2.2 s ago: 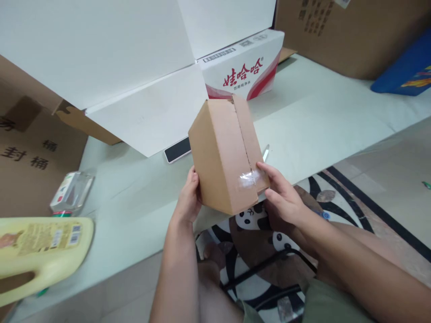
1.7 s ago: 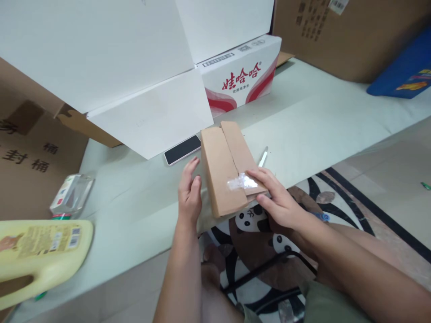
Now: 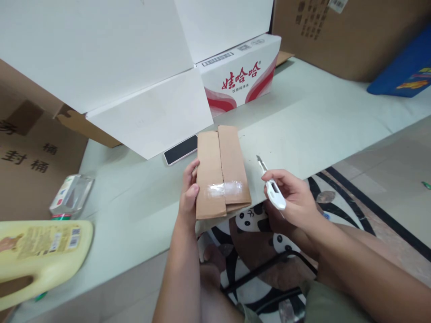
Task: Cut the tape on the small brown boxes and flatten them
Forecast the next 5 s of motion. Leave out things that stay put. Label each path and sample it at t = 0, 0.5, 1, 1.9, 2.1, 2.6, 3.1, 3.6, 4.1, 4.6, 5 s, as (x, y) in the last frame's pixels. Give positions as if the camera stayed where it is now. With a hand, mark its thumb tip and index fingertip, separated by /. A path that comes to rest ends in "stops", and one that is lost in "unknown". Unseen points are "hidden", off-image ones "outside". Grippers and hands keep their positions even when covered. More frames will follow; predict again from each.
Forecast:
white utility knife: (272, 188) (271, 201) (265, 209) (277, 207) (283, 202) (282, 218) (286, 211) (279, 216) (278, 221) stops
left hand: (197, 183)/(198, 163) (196, 182)/(198, 162) (195, 182)/(198, 162) (203, 187)/(207, 169) (202, 187)/(207, 169) (207, 184)/(211, 168) stops
right hand: (263, 190)/(260, 183) (255, 203)/(261, 202) (254, 214)/(259, 216) (268, 210)/(262, 206) (272, 207)/(260, 198) (259, 209)/(260, 206) (275, 211)/(251, 197) (255, 210)/(252, 204) (252, 214)/(255, 211) (251, 216)/(256, 216) (251, 216)/(256, 217)

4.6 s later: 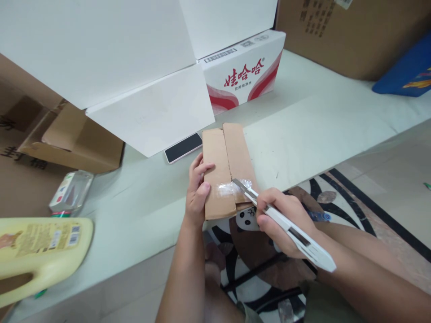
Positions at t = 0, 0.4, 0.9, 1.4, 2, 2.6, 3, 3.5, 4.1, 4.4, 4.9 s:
white utility knife: (284, 223) (284, 223) (282, 223) (280, 223) (279, 223) (280, 223) (279, 223) (279, 223) (278, 223) (278, 223) (273, 223)

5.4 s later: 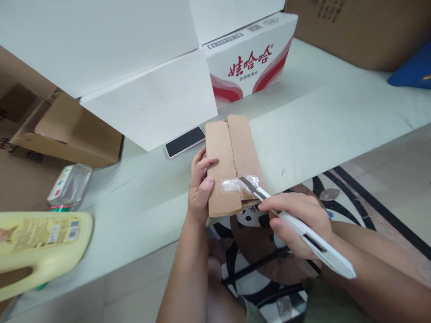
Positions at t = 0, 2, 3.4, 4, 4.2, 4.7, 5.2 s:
small brown box with clear tape: (233, 167) (231, 162) (236, 160) stops
white utility knife: (296, 226) (370, 205) (296, 141) stops
left hand: (213, 179)/(217, 162) (209, 173)/(209, 161) (186, 166)/(184, 166) (188, 166)/(188, 166) (188, 167)/(187, 166) (193, 169)/(190, 166) (193, 170)/(191, 167)
right hand: (269, 215)/(258, 216) (308, 172)/(299, 166) (268, 177)/(265, 163) (278, 165)/(267, 151) (276, 167)/(267, 150) (273, 168)/(264, 156) (274, 168)/(263, 155)

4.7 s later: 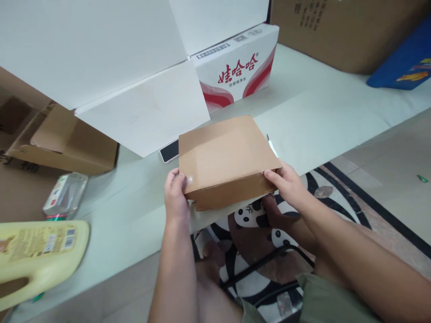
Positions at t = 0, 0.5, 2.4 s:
left hand: (185, 174)/(184, 171) (185, 174)/(184, 171) (176, 173)/(181, 176)
right hand: (261, 170)/(253, 158) (261, 169)/(253, 157) (257, 174)/(252, 172)

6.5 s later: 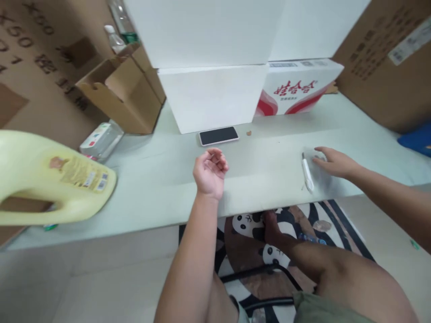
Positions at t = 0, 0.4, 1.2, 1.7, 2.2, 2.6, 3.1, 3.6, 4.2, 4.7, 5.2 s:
small brown box with loose flaps: (123, 96) (123, 96) (152, 116) (267, 175) (268, 165) (267, 164) (268, 166) (267, 167) (268, 167) stops
left hand: (207, 152)/(217, 154) (180, 162)/(173, 179) (139, 169)/(142, 182) (213, 157)/(224, 154) (232, 147)/(239, 152) (233, 154)/(239, 148) (232, 154)/(238, 146) (236, 154)/(233, 138) (237, 155)/(234, 138) (236, 155)/(245, 144) (238, 153)/(250, 145)

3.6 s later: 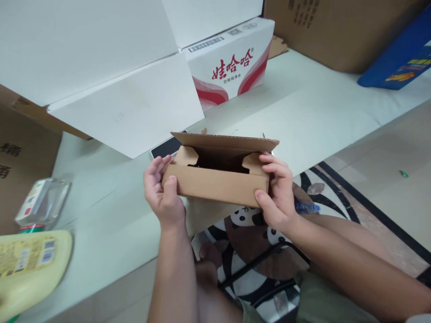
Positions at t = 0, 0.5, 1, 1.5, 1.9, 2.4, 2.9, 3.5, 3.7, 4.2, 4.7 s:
small brown box with loose flaps: (219, 174) (221, 173) (224, 171) (225, 172) (213, 168) (207, 161) (222, 149) (229, 148) (228, 148) (226, 148) (224, 150)
left hand: (173, 177)/(162, 161) (175, 177)/(163, 160) (174, 177)/(177, 162) (174, 175)/(184, 161) (162, 177)/(168, 163) (152, 177)/(156, 163) (173, 175)/(178, 169) (183, 172)/(190, 161) (182, 173)/(191, 161) (177, 170)/(192, 161) (199, 182)/(194, 161)
right hand: (256, 191)/(259, 171) (252, 186)/(278, 138) (252, 187)/(256, 171) (254, 186)/(256, 170) (264, 169)/(264, 147) (251, 171)/(243, 161) (254, 183)/(250, 152) (259, 175)/(259, 145) (259, 175)/(258, 146) (248, 179)/(243, 163) (253, 178)/(247, 161)

